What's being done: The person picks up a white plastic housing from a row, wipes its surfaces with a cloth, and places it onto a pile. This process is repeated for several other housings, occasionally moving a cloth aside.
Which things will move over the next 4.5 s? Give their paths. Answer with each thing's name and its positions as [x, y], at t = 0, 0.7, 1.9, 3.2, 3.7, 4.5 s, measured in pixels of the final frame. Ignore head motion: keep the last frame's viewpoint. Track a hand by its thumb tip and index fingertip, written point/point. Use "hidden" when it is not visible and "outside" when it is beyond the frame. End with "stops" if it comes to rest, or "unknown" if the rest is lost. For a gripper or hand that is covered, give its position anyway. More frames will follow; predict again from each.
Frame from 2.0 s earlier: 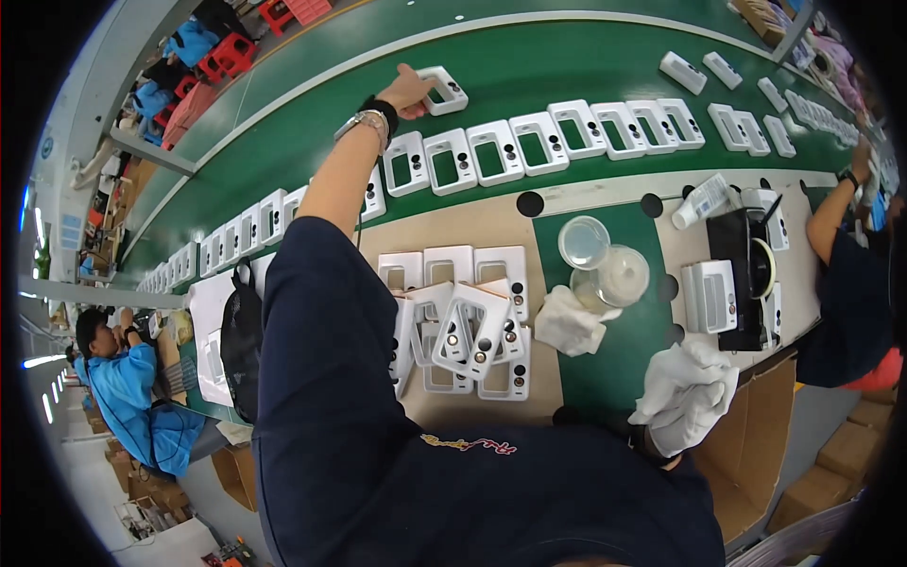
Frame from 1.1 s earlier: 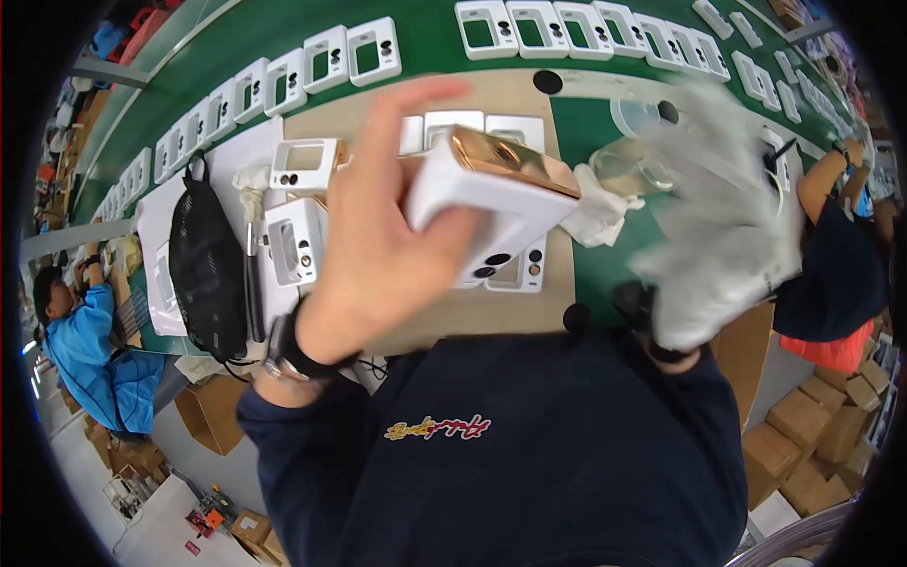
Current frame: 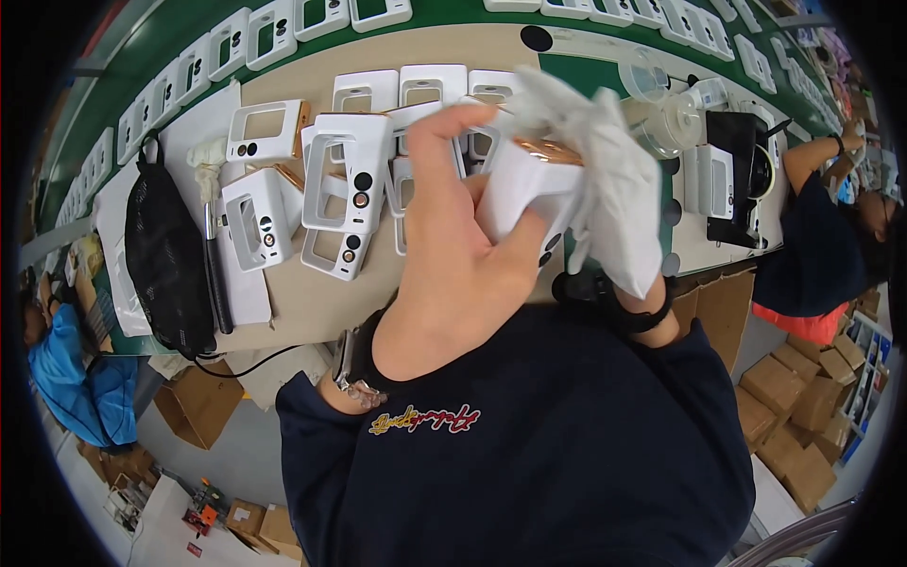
white plastic housing with gold trim: [530, 198] [554, 217] [554, 182] [531, 148] [504, 179] [466, 179]
white wiping cloth: [602, 181] [762, 204] [728, 151] [587, 292] [672, 217] [568, 257]
left hand: [532, 206]/[503, 126] [559, 230]/[511, 93] [513, 133]/[527, 73] [455, 73]/[514, 114] [388, 107]/[478, 136] [393, 116]/[478, 37]
right hand: [599, 150]/[580, 121] [772, 154]/[758, 109] [707, 146]/[683, 113] [545, 285]/[521, 279] [645, 197]/[639, 155] [514, 264]/[490, 227]

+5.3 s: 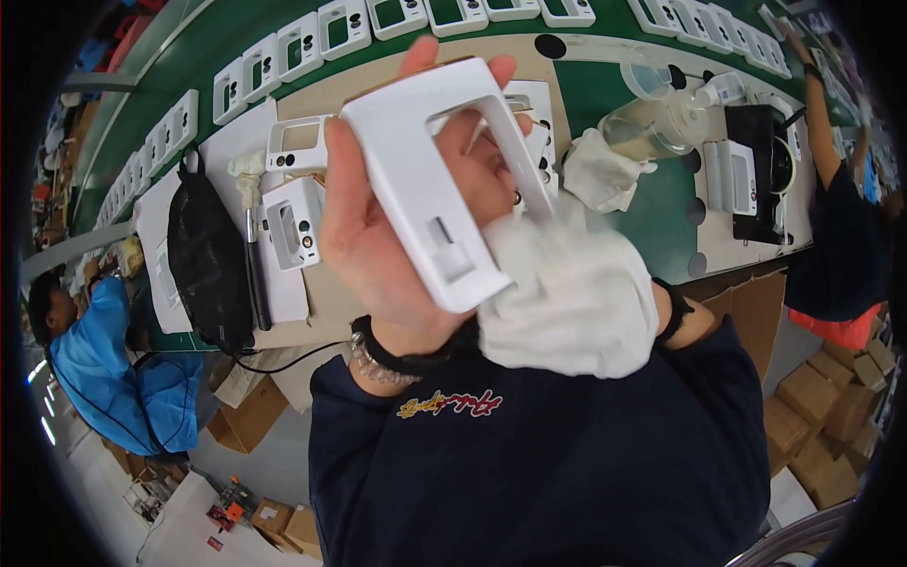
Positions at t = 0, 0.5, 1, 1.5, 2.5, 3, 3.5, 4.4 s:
white plastic housing with gold trim: [446, 181] [569, 131] outside outside stops
white plastic housing with gold trim: [344, 26] [344, 26] [344, 26] [384, 22] [516, 281] [438, 164] [450, 216] [293, 209]
white wiping cloth: [567, 295] [637, 259] [723, 250] [686, 222] [572, 186] [501, 290] [577, 191] [626, 227]
left hand: [331, 118]/[440, 39] [665, 128]/[522, 6] outside [420, 12]/outside [513, 219]/[476, 94] [419, 159]/[361, 104] [463, 192]/[436, 114] [455, 140]/[485, 96]
right hand: [528, 352]/[490, 331] [600, 269]/[581, 192] [673, 265]/[686, 253] [647, 223]/[653, 193] [507, 154]/[497, 122] [558, 187]/[473, 136] [560, 204]/[561, 122] [543, 289]/[513, 240]

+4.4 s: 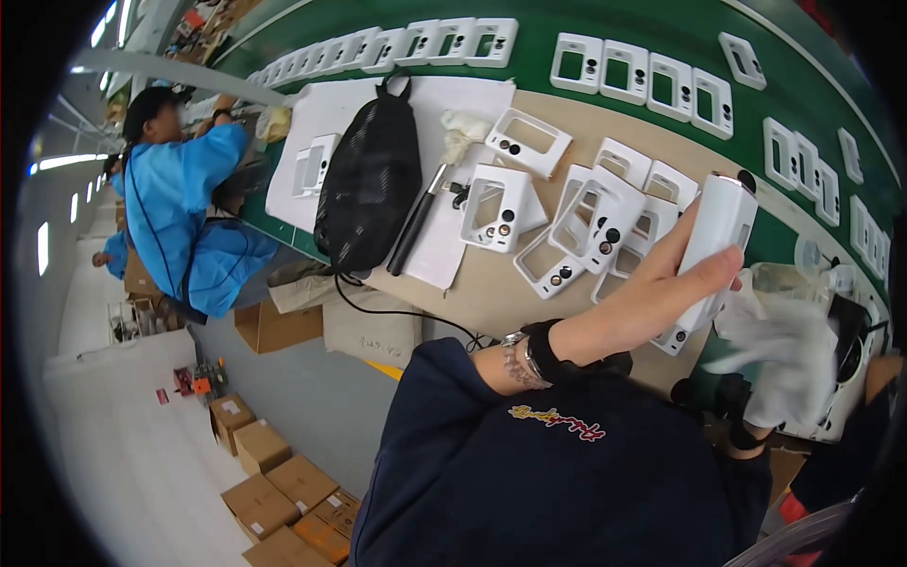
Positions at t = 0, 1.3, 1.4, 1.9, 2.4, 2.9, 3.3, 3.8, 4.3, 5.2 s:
white plastic housing with gold trim: [709, 258] [729, 303] [717, 302] [750, 300] [745, 295] [741, 286] [729, 284] [719, 286] [723, 275] [718, 285]
white wiping cloth: [779, 354] [767, 325] [748, 324] [788, 333] [850, 368] [823, 317] [809, 315] [806, 306] [728, 342] [805, 327]
left hand: [739, 258]/[733, 222] [695, 249]/[729, 234] [690, 259]/[713, 244] [736, 262]/[729, 200] [720, 248]/[734, 205] [712, 236]/[732, 214] [703, 224]/[731, 216] [704, 230]/[723, 233] [715, 229]/[717, 216] [710, 230]/[727, 226]
right hand: [716, 369]/[719, 330] [663, 362]/[674, 308] [664, 365]/[674, 314] [805, 300]/[784, 268] [858, 335]/[879, 318] [820, 305]/[832, 275] [801, 294]/[800, 260] [792, 289]/[790, 261] [719, 324]/[712, 306] [746, 361]/[746, 346]

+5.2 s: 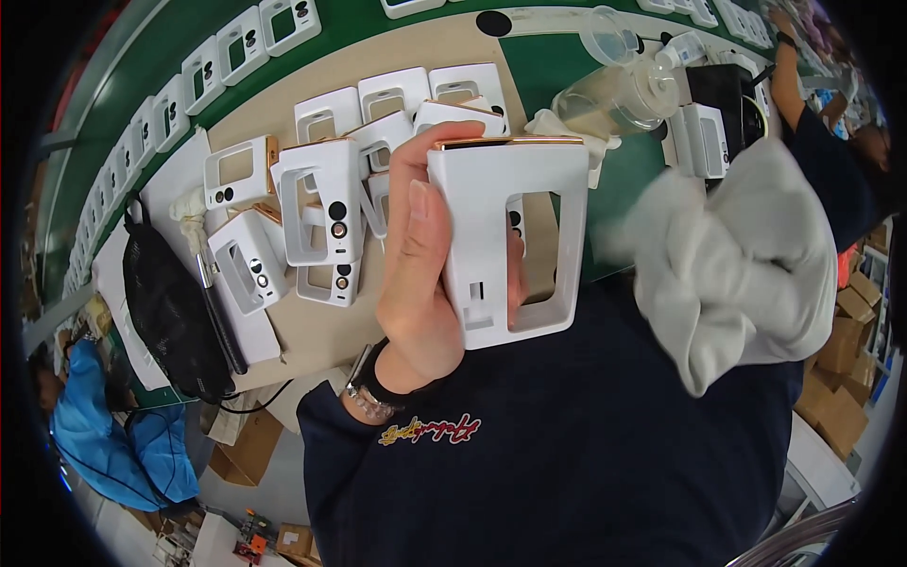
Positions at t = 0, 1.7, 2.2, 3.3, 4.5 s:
white plastic housing with gold trim: [510, 241] outside outside hidden hidden
white plastic housing with gold trim: [291, 20] [291, 20] [291, 20] [460, 240] [440, 210]
white wiping cloth: [730, 269] [648, 290] [660, 258] [688, 224] [495, 284]
left hand: [418, 180]/[486, 125] outside outside [436, 248]/[384, 30] [429, 248]/[295, 95]
right hand: [597, 389]/[591, 362] [607, 309]/[595, 308] [612, 273]/[605, 253] [634, 207]/[576, 22] [451, 230]/[348, 153]

